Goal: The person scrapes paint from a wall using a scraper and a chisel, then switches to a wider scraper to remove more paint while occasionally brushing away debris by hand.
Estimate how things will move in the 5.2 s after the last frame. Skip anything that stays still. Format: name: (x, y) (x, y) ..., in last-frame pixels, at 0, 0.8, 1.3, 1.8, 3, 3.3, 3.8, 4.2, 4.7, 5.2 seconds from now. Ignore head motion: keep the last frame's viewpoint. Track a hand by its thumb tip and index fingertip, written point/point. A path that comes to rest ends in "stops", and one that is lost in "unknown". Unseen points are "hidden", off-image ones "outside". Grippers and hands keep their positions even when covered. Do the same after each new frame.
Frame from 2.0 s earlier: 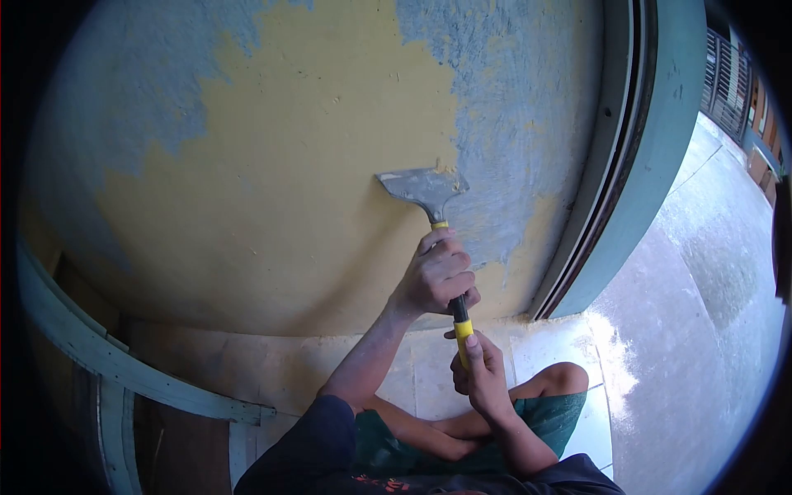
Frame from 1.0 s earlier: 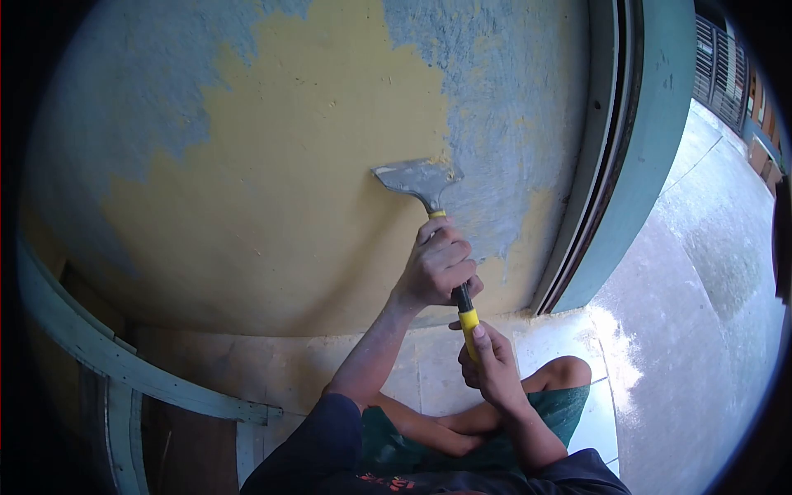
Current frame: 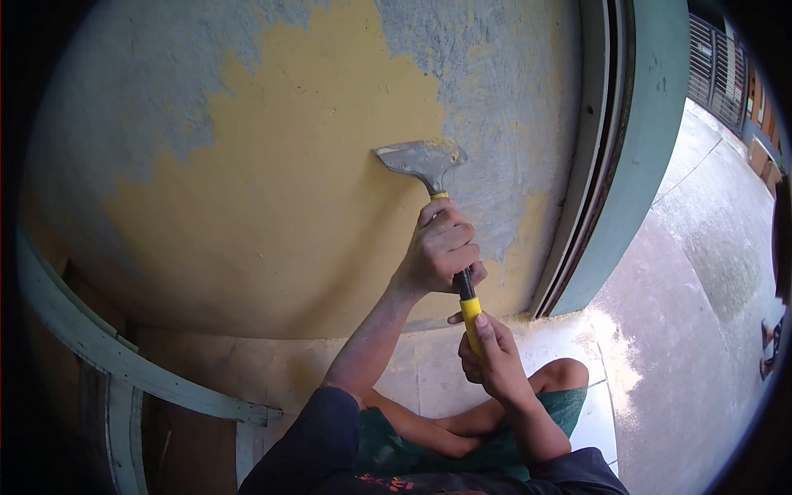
metal paint scraper with yellow and black handle: (443, 209) (437, 216) (433, 186) (437, 194) (436, 177) (449, 306) (449, 377) (493, 304) (496, 265) (499, 253)
left hand: (475, 263)/(463, 261) (470, 264)/(458, 264) (470, 245)/(454, 244) (474, 248)/(459, 245) (476, 232)/(460, 232) (477, 341)/(466, 345) (460, 398)/(455, 396) (512, 332)/(500, 336) (518, 302)/(506, 302) (521, 287)/(509, 292)
right hand: (482, 317)/(452, 326) (473, 319)/(445, 328) (480, 301)/(440, 308) (481, 307)/(443, 309) (489, 293)/(450, 295) (481, 387)/(458, 384) (469, 402)/(460, 411) (502, 380)/(480, 365) (518, 340)/(489, 348) (521, 332)/(494, 346)

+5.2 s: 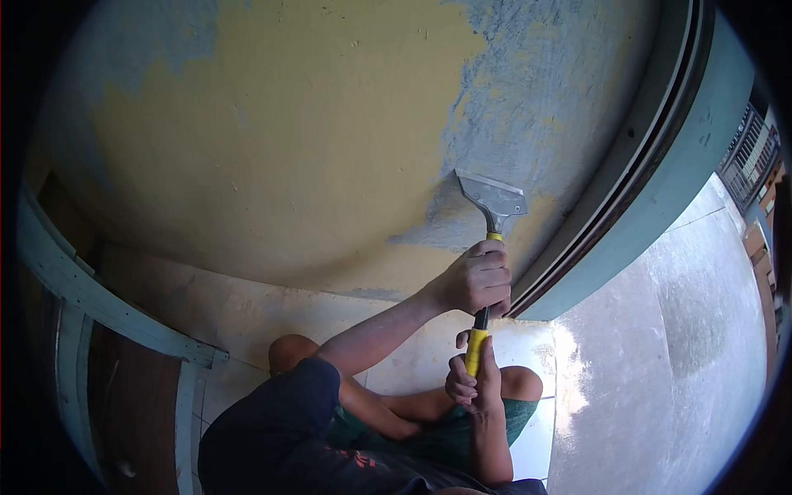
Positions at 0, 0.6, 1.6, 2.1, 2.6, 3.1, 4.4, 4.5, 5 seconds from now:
metal paint scraper with yellow and black handle: (493, 247) (499, 235) (506, 215) (512, 204) (518, 187) (510, 211) (520, 193) (523, 184) (531, 174)
left hand: (506, 290)/(493, 292) (516, 281)/(501, 284) (525, 275)/(511, 271) (531, 268)/(513, 263) (536, 263)/(518, 255) (530, 272)/(513, 268) (541, 257)/(523, 253) (542, 259)/(525, 257) (554, 246)/(534, 244)
right hand: (494, 337)/(462, 344) (504, 330)/(472, 340) (512, 323)/(475, 330) (519, 319)/(480, 323) (526, 313)/(484, 316) (518, 321)/(479, 325) (530, 313)/(490, 314) (531, 317)/(490, 318) (539, 303)/(498, 306)

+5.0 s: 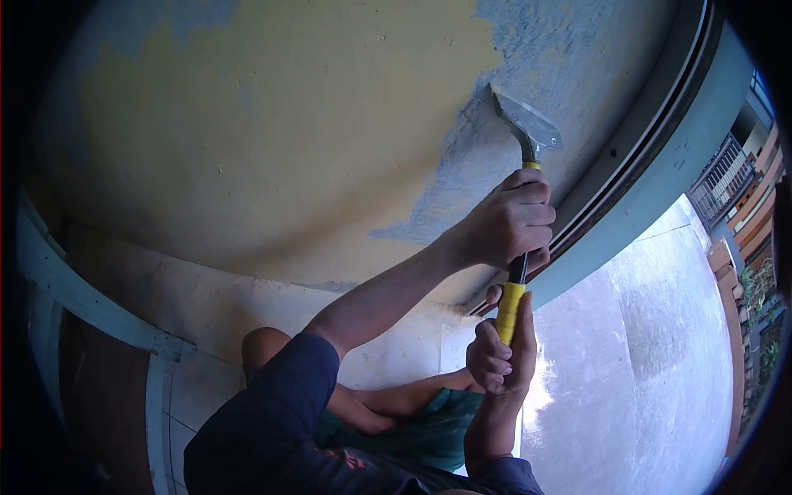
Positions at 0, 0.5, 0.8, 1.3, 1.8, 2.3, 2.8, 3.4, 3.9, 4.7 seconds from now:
metal paint scraper with yellow and black handle: (530, 181) (533, 182) (531, 191) (532, 190) (447, 298) (411, 318) (437, 348) (462, 334) (482, 340) (508, 348)
left hand: (545, 244)/(528, 241) (547, 245)/(532, 240) (544, 250)/(529, 245) (544, 252)/(531, 249) (405, 295)/(426, 289) (317, 292)/(304, 257) (322, 297)/(322, 281) (288, 429)/(292, 403) (264, 352)/(261, 332) (293, 323)/(284, 304)
right hand: (529, 295)/(495, 296) (532, 292)/(496, 293) (530, 300)/(496, 301) (533, 304)/(499, 306) (443, 368)/(443, 361) (414, 378)/(420, 370) (421, 395)/(412, 395) (445, 389)/(438, 385) (465, 397)/(453, 392) (484, 398)/(473, 394)

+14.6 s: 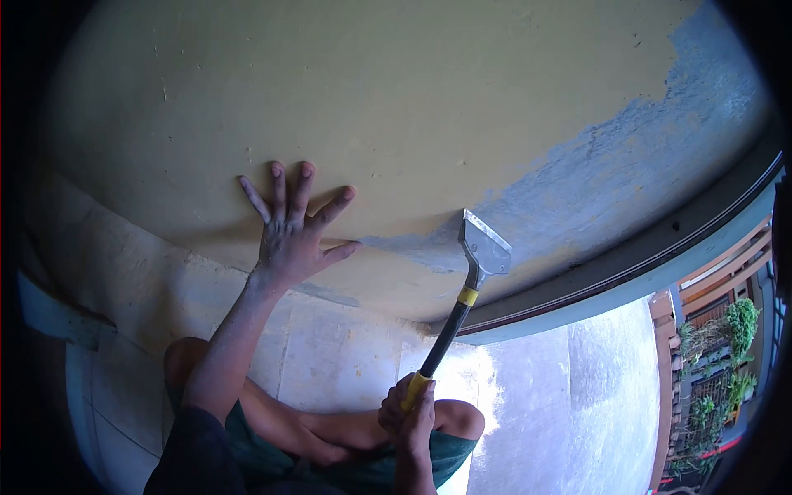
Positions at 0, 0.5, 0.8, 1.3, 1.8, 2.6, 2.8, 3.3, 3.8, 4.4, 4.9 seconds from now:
metal paint scraper with yellow and black handle: (462, 309) (463, 308) (464, 309) (469, 304) (473, 303) (464, 307) (464, 309) (472, 305) (479, 301) stops
right hand: (435, 381)/(400, 395) (437, 378)/(404, 394) (440, 380)/(404, 396) (443, 378)/(408, 394) (443, 379)/(409, 395) (439, 382)/(404, 396) (442, 381)/(406, 396) (448, 382)/(411, 399) stops

